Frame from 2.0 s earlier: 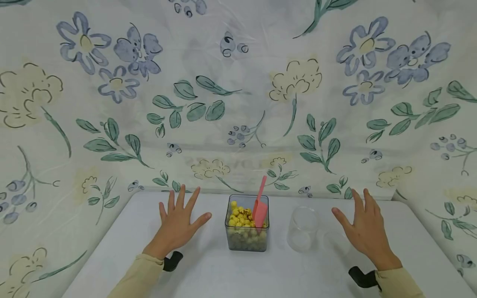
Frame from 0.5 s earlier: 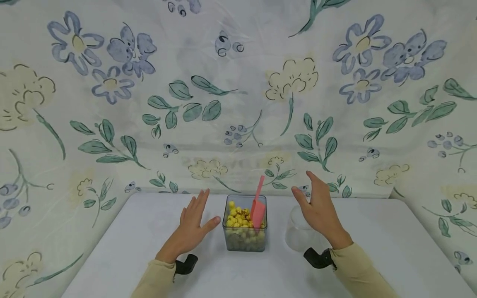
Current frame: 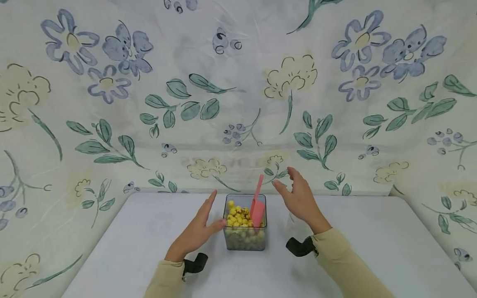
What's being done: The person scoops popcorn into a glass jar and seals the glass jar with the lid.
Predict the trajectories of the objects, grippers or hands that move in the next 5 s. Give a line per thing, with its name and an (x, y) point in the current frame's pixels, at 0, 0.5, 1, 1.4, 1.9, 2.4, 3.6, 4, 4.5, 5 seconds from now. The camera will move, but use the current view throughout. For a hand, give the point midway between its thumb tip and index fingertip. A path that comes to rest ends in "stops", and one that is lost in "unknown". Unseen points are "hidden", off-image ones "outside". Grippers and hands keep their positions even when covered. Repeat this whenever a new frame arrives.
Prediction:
left hand: (210, 203) (220, 209) (224, 210) stops
right hand: (268, 174) (255, 175) (246, 176) (242, 181) (247, 190) (245, 189) (246, 193) (245, 197) (253, 199) (256, 201)

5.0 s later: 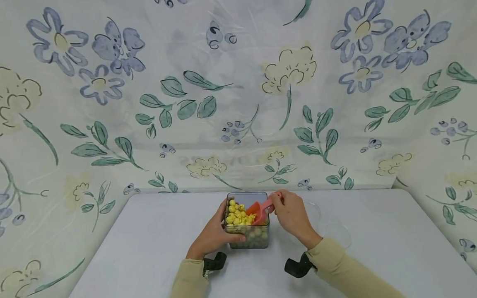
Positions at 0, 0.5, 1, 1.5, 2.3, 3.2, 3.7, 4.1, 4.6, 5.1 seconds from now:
right hand: (257, 199) (259, 202) (257, 205) (250, 204) (255, 206) (258, 206) (258, 204) (260, 206) (267, 205) (270, 204)

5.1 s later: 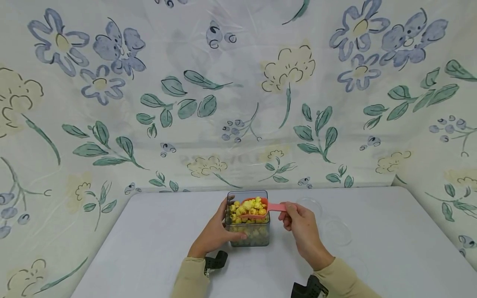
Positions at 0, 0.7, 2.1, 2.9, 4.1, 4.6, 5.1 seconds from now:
pink plastic scoop: (265, 208) (269, 203) (302, 200) (320, 202) (335, 205) (337, 205) (339, 203)
right hand: (270, 203) (275, 199) (310, 196) (330, 199) (343, 201) (344, 198) (347, 196)

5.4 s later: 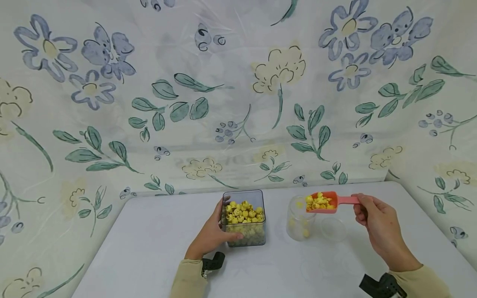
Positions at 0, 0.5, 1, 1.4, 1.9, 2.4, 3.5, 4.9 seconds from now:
pink plastic scoop: (334, 201) (334, 201) (334, 199) (331, 195) (321, 193) (304, 193) (274, 194) (254, 202)
right hand: (341, 193) (341, 191) (339, 189) (339, 188) (330, 188) (312, 187) (279, 187) (244, 199)

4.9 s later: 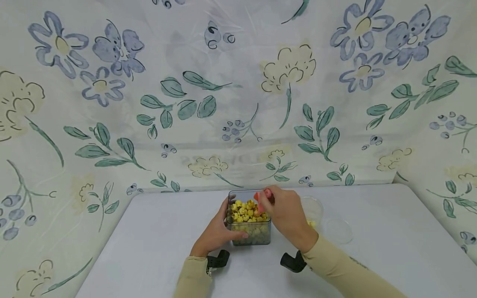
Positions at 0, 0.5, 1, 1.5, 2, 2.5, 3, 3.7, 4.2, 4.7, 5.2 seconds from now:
pink plastic scoop: (261, 201) (260, 203) (260, 205) (258, 208) (256, 210) (255, 212) (254, 211) (254, 210) (255, 211) (255, 210) (259, 210)
right hand: (251, 198) (249, 198) (253, 194) (251, 199) (252, 201) (251, 203) (249, 203) (251, 201) (258, 202) (259, 201) (264, 202)

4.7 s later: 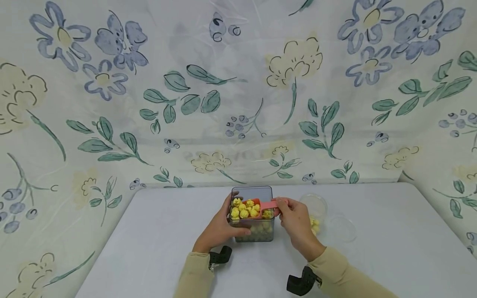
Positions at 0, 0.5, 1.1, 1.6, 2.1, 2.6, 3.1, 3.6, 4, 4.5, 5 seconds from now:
pink plastic scoop: (259, 207) (262, 207) (259, 207) (258, 208) (261, 208) (262, 209) (262, 208) (263, 208) (265, 207) (267, 205) (269, 202)
right hand: (262, 198) (267, 199) (261, 199) (262, 200) (264, 202) (266, 202) (266, 203) (268, 204) (270, 202) (272, 200) (276, 198)

